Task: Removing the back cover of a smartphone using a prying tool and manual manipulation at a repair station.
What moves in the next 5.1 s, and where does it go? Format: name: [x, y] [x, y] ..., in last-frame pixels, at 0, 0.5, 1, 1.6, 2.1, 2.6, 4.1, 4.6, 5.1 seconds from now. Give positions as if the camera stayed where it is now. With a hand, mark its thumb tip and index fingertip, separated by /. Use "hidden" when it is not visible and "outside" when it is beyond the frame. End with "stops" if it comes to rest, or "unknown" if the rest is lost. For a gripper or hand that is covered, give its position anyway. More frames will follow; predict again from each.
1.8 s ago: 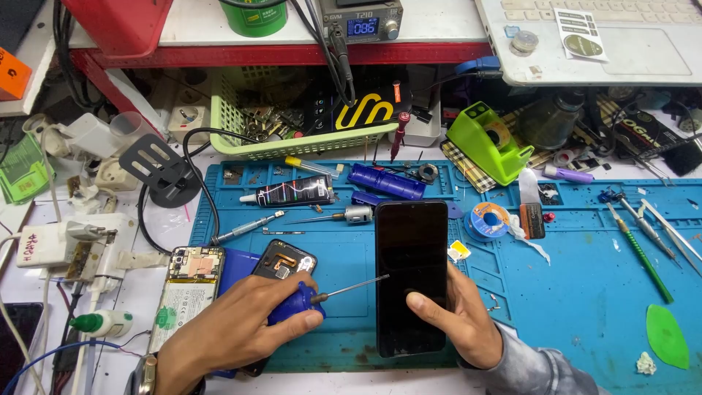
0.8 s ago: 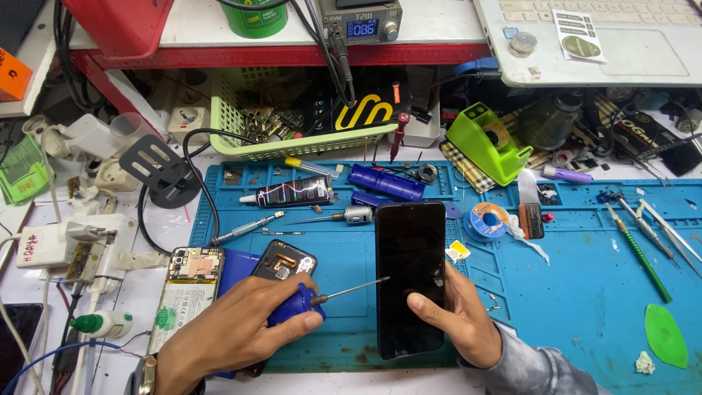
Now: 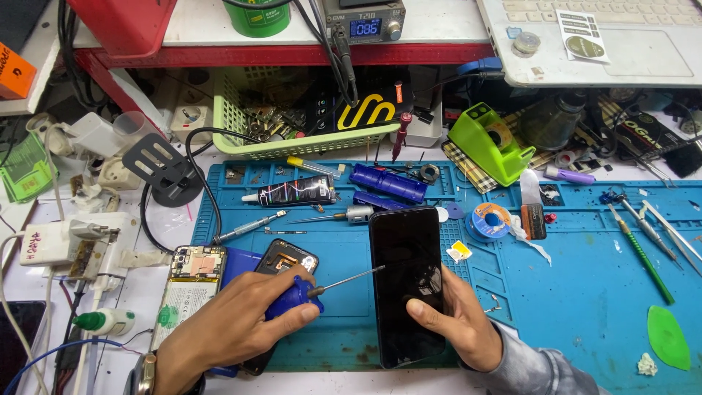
black smartphone: [408, 289] [402, 294] [398, 299] [384, 304] [391, 284] [393, 281] [412, 265] [427, 251] [427, 252]
blue rotary tool with metal shaft: [291, 300] [284, 295] [277, 286] [312, 295] [303, 271] [309, 289] [318, 287] stops
left hand: [317, 309]/[314, 299] [309, 301]/[312, 288] [300, 287]/[298, 283] [356, 308]/[333, 283] [324, 273]/[311, 229] [332, 280]/[311, 264] [375, 304]/[390, 266] [375, 329]/[394, 262] [381, 313]/[391, 261]
right hand: [408, 302]/[402, 253] [404, 309]/[392, 260] [398, 315]/[386, 268] [382, 332]/[373, 276] [388, 307]/[388, 258] [387, 305]/[389, 255] [408, 285]/[407, 249] [421, 273]/[424, 237] [418, 274]/[421, 238]

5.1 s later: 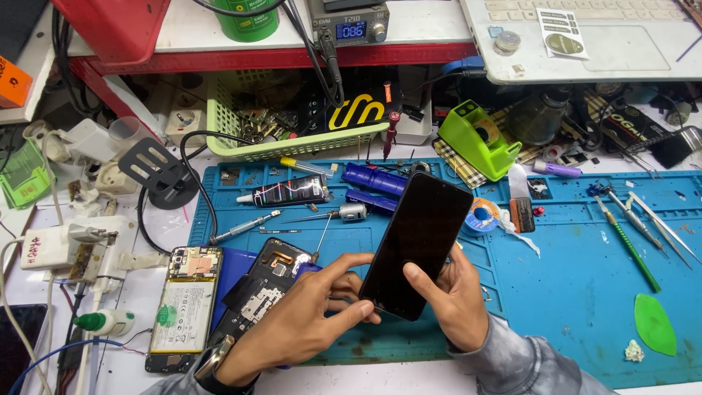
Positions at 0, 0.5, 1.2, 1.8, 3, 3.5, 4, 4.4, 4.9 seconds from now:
black smartphone: [416, 246] [424, 244] [424, 245] [416, 251] [458, 247] [469, 238] [487, 229] [496, 229] [495, 230]
blue rotary tool with metal shaft: [304, 275] [304, 275] [304, 275] [304, 275] [304, 275] [325, 263] [344, 267] [356, 282] [352, 282]
left hand: [372, 305]/[381, 256] [366, 294]/[384, 268] [366, 291]/[387, 278] [368, 295]/[369, 290] [330, 257]/[296, 247] [330, 278]/[321, 241] [337, 289]/[336, 279] [342, 305]/[335, 295] [340, 305]/[335, 296]
right hand: [408, 267]/[411, 232] [413, 265]/[423, 226] [412, 269]/[422, 234] [405, 274]/[412, 241] [403, 274]/[407, 254] [415, 259]/[427, 234] [430, 245]/[450, 220] [439, 242]/[456, 220] [438, 243]/[462, 213]

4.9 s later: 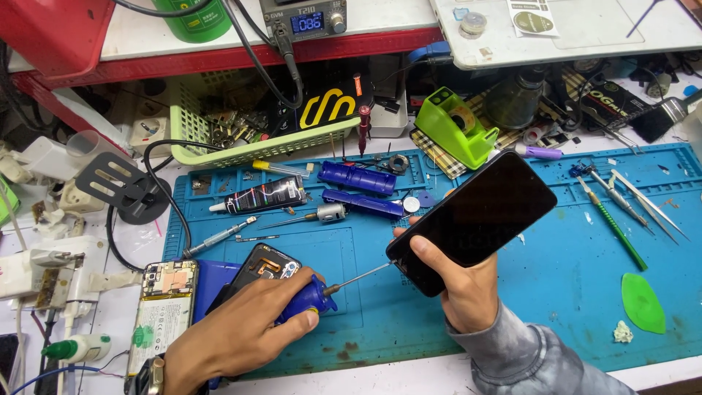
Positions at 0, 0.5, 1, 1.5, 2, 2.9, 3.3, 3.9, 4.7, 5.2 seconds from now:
blue rotary tool with metal shaft: [306, 302] [305, 303] [304, 304] [304, 304] [303, 306] [298, 301] [300, 304] [298, 301] [298, 303] [311, 316]
left hand: [318, 313]/[315, 303] [316, 316]/[313, 298] [313, 316]/[314, 283] [312, 317]/[313, 289] [313, 318]/[312, 293] [308, 314]/[309, 286] [311, 316]/[309, 297] [309, 313]/[307, 275] [309, 314]/[317, 295] [326, 327]/[325, 306]
right hand: [414, 242]/[438, 208] [415, 243]/[435, 212] [414, 243]/[434, 211] [414, 242]/[432, 214] stops

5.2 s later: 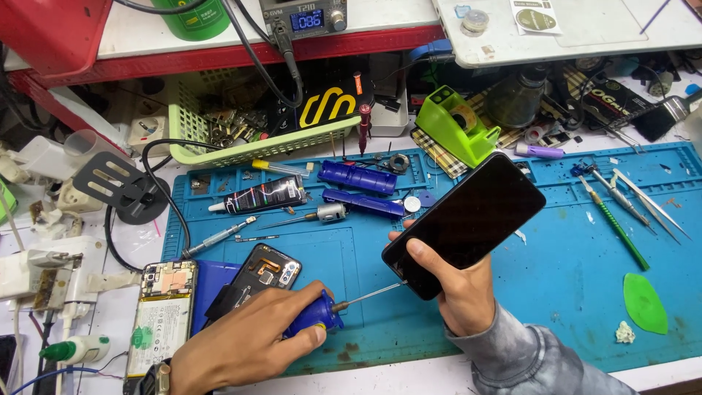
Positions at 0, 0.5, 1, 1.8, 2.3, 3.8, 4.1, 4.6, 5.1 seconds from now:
black smartphone: [464, 225] [459, 226] [460, 226] [461, 225] [461, 226] [415, 262] [383, 292] [366, 347] [388, 337]
blue rotary tool with metal shaft: [311, 317] [319, 325] [318, 319] [314, 315] [315, 315] [291, 284] [262, 271] [286, 280] [303, 288]
left hand: [326, 329]/[326, 308] [334, 335]/[325, 328] [331, 331]/[329, 316] [328, 327]/[325, 314] [330, 327]/[322, 317] [336, 281]/[314, 267] [304, 262]/[286, 248] [331, 283]/[310, 259] [350, 295]/[325, 273]
right hand: [411, 244]/[428, 216] [408, 244]/[415, 218] [410, 241]/[411, 217] [409, 240]/[416, 213] [409, 240]/[411, 216] [382, 311]/[365, 240] [447, 387]/[350, 277] [394, 323]/[337, 293] [365, 308]/[355, 288]

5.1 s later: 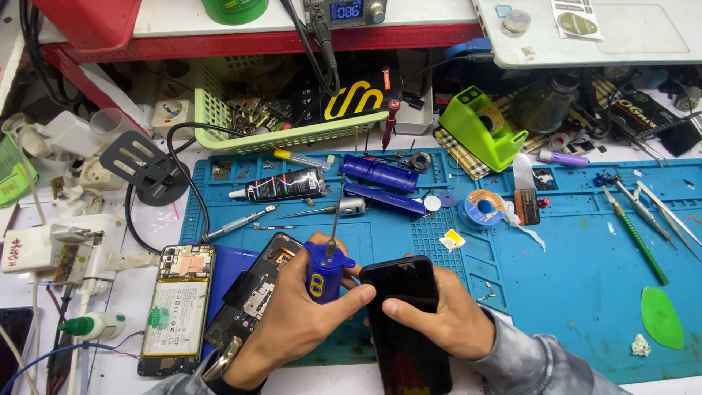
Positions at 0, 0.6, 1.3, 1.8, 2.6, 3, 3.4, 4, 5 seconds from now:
black smartphone: [407, 331] [408, 340] [411, 341] [433, 328] [446, 318] [449, 314] [448, 317] [452, 319] [456, 319]
blue rotary tool with metal shaft: [325, 278] [329, 290] [339, 293] [343, 289] [337, 296] [337, 296] [336, 296] [336, 299] [336, 304]
left hand: [372, 288]/[346, 264] [375, 300]/[352, 280] [380, 301]/[357, 288] [365, 293]/[363, 290] [362, 299]/[356, 299] [362, 300]/[355, 300] [362, 299]/[356, 301] [361, 301]/[356, 307] [359, 306]/[357, 312]
right hand: [385, 302]/[374, 281] [388, 303]/[370, 288] [386, 301]/[384, 301] [412, 275]/[414, 277] [423, 269]/[425, 268] [428, 265]/[431, 262] [425, 267]/[428, 264] [430, 266]/[432, 265] [438, 263]/[437, 264]

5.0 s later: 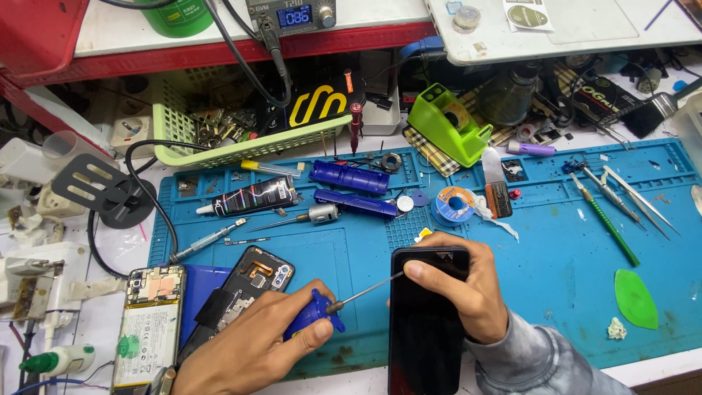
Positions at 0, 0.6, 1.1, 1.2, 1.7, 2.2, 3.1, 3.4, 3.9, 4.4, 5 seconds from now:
left hand: [331, 318]/[332, 322] [329, 316]/[331, 321] [328, 316]/[333, 315] [329, 317]/[330, 320] [327, 314]/[328, 315] [330, 321]/[331, 325] [331, 324]/[328, 330] [333, 326]/[328, 337] [335, 328]/[328, 339] [334, 332]/[324, 343] [331, 321]/[332, 325]
right hand: [406, 267]/[407, 268] [405, 269]/[405, 271] [405, 269]/[403, 273] [406, 270]/[402, 272] [403, 274]/[402, 277] [407, 268]/[407, 273] [408, 267]/[407, 269] [411, 263]/[412, 266] [412, 261]/[413, 265] [415, 254]/[412, 260] [415, 244]/[412, 248]

